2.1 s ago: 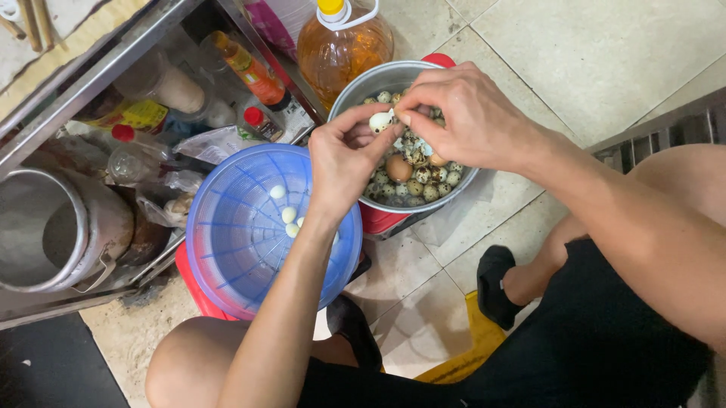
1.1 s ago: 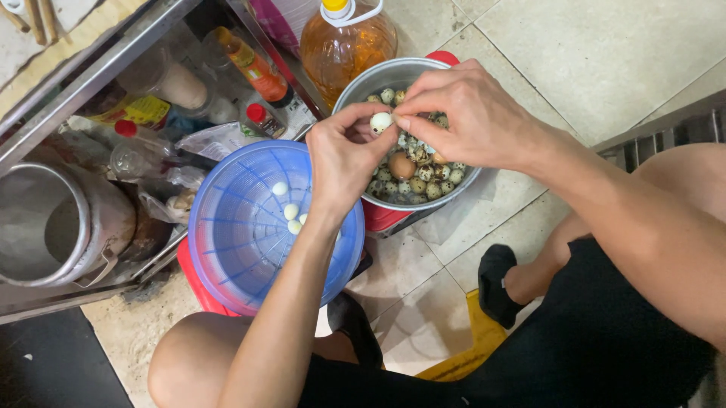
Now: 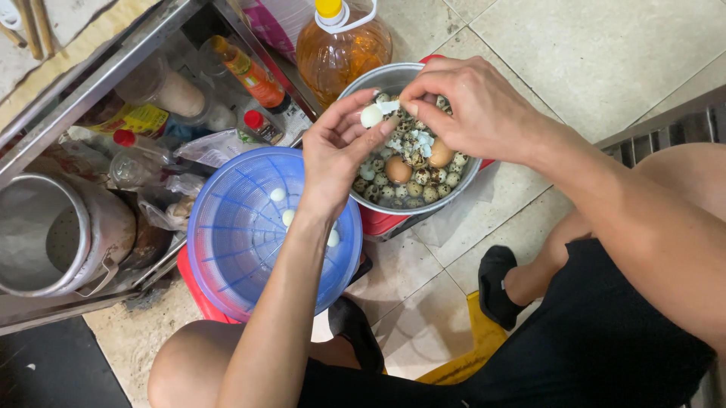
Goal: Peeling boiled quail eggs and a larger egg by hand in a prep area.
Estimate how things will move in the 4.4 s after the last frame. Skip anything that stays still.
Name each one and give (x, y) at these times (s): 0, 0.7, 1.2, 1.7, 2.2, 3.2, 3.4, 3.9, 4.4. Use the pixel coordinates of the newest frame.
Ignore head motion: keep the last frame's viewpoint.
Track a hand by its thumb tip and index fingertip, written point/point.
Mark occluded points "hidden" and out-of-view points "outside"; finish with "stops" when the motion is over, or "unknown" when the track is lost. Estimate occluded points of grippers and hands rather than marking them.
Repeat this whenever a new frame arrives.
left hand: (387, 128)/(376, 97) (393, 128)/(384, 106) (372, 123)/(366, 88) (384, 125)/(379, 107) (391, 128)/(383, 112) (388, 127)/(380, 105) (381, 126)/(370, 95) (386, 126)/(377, 101) (389, 129)/(381, 112)
right hand: (410, 109)/(409, 103) (394, 115)/(403, 108) (409, 106)/(416, 96) (398, 125)/(390, 111) (400, 127)/(396, 115) (402, 116)/(402, 109) (407, 109)/(406, 101) (395, 128)/(390, 112) (399, 131)/(394, 121)

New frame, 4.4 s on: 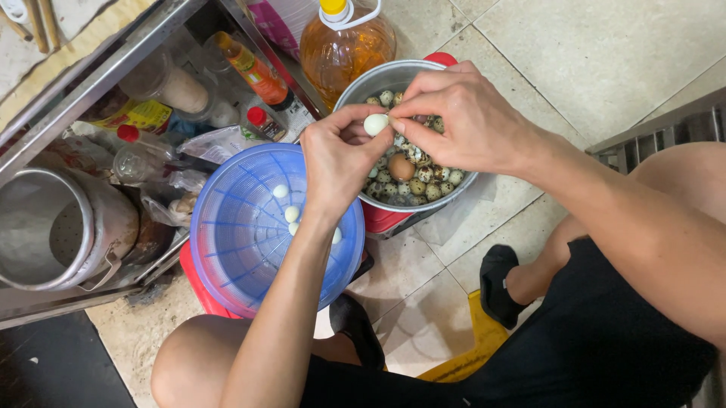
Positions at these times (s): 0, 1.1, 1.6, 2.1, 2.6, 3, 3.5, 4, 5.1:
quail egg: (377, 124) (370, 112) (376, 122) (370, 117) (351, 112) (370, 113) (370, 114) (368, 132) hidden
left hand: (392, 129)/(384, 112) (386, 123)/(376, 91) (391, 127)/(384, 108) (387, 130)/(381, 100) (344, 105)/(344, 76) (370, 117)/(369, 77) (374, 118)/(367, 72) (354, 107)/(371, 108) (331, 164)/(317, 160)
right hand: (401, 131)/(397, 121) (405, 119)/(401, 105) (403, 128)/(399, 114) (409, 114)/(407, 108) (418, 103)/(417, 98) (393, 128)/(393, 119) (400, 128)/(396, 118) (411, 124)/(415, 120) (406, 172)/(409, 157)

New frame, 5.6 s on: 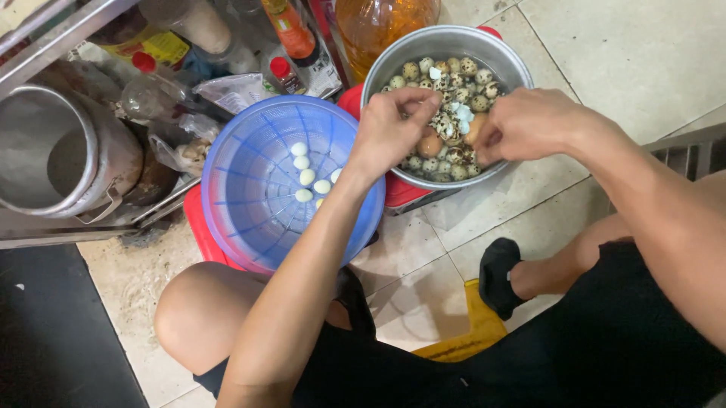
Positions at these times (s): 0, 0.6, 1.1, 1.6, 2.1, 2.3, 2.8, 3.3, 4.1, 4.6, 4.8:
quail egg: hidden (449, 97) (444, 83) (445, 81) (445, 83) (448, 84) (447, 85) (454, 89) stops
left hand: (437, 100)/(435, 96) (434, 93)/(449, 90) (427, 78)/(443, 77) (423, 73)/(443, 68) (426, 75)/(441, 69) (429, 77)/(445, 67) (428, 80)/(442, 67) (439, 85)/(450, 72) (434, 84)/(442, 69) (434, 84)/(444, 73) (435, 86)/(444, 74)
right hand: (481, 158)/(478, 148) (457, 111)/(454, 88) (460, 93)/(455, 70) (475, 66)/(468, 59) (475, 79)/(468, 70) (483, 73)/(477, 65) (480, 87)/(470, 72) (488, 80)/(483, 70) (481, 90)/(474, 76) stops

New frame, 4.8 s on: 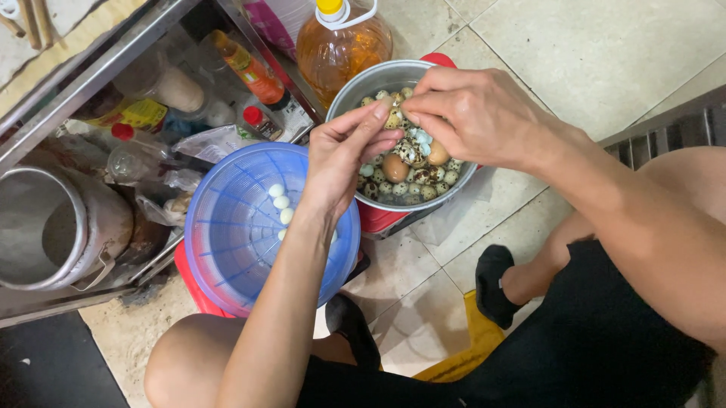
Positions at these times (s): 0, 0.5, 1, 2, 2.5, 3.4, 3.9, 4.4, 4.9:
quail egg: (392, 117) (396, 116) (396, 116) (382, 118) (385, 122) (387, 128) (379, 115) (374, 121) (380, 121)
left hand: (379, 115)/(388, 102) (382, 121)/(390, 99) (382, 122)/(386, 102) (397, 127)/(389, 101) (401, 131)/(395, 104) (405, 137)/(397, 110) (393, 132)/(383, 97) stops
right hand: (417, 117)/(411, 105) (426, 106)/(421, 97) (416, 117)/(413, 107) (411, 120)/(405, 105) (410, 123)/(403, 111) (411, 126)/(407, 120) (418, 111)/(416, 104) (414, 121)/(408, 106) (405, 129)/(398, 116)

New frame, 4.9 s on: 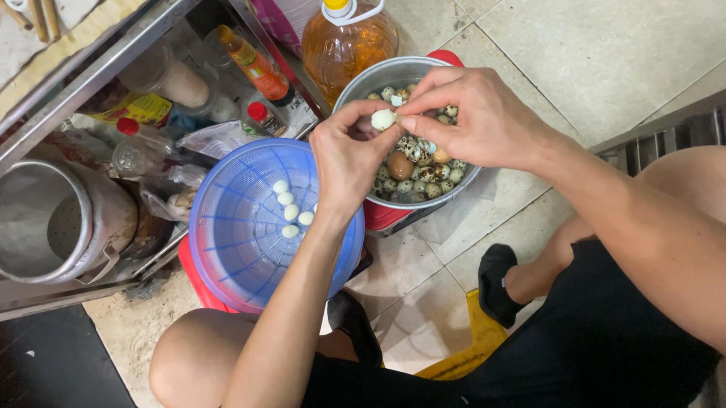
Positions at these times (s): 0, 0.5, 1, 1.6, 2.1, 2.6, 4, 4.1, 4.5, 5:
quail egg: (383, 119) (382, 119) (379, 115) (383, 117) (384, 112) (374, 111) (382, 117) (382, 117) (386, 122) (369, 104)
left hand: (399, 125)/(387, 107) (403, 126)/(391, 109) (394, 122)/(386, 100) (401, 127)/(391, 101) (401, 127)/(388, 93) (390, 127)/(380, 91) (400, 121)/(390, 102) (399, 121)/(390, 103) (400, 124)/(393, 107) (384, 122)/(376, 83)
right hand: (409, 126)/(402, 113) (413, 121)/(408, 111) (407, 122)/(401, 107) (406, 124)/(401, 110) (415, 114)/(413, 106) (423, 106)/(421, 100) (410, 124)/(402, 109) (410, 126)/(402, 109) (413, 125)/(405, 113) (424, 109)/(418, 100)

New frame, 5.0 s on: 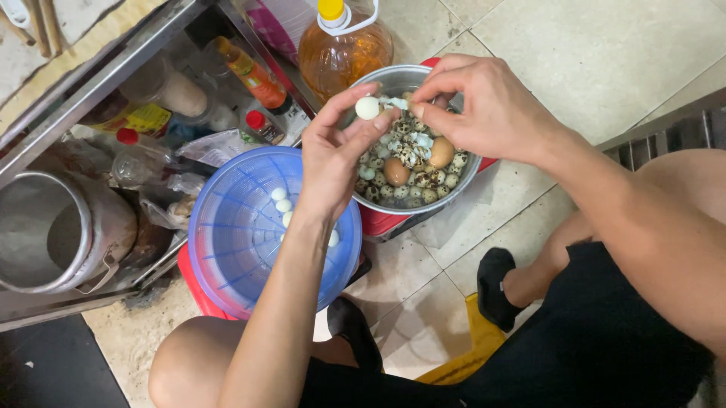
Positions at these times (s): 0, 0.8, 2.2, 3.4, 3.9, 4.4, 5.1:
quail egg: (368, 108) (354, 113) (387, 115) (391, 116) (377, 114) stops
left hand: (382, 125)/(375, 87) (358, 114)/(361, 100) (371, 115)/(382, 100) (382, 124)/(384, 98) (373, 121)/(368, 86) (375, 121)/(372, 87) (372, 120)/(364, 77)
right hand: (421, 112)/(416, 103) (456, 79)/(432, 87) (413, 117)/(411, 107) (417, 122)/(416, 114) (423, 114)/(423, 103) (410, 127)/(406, 114) (418, 116)/(415, 112)

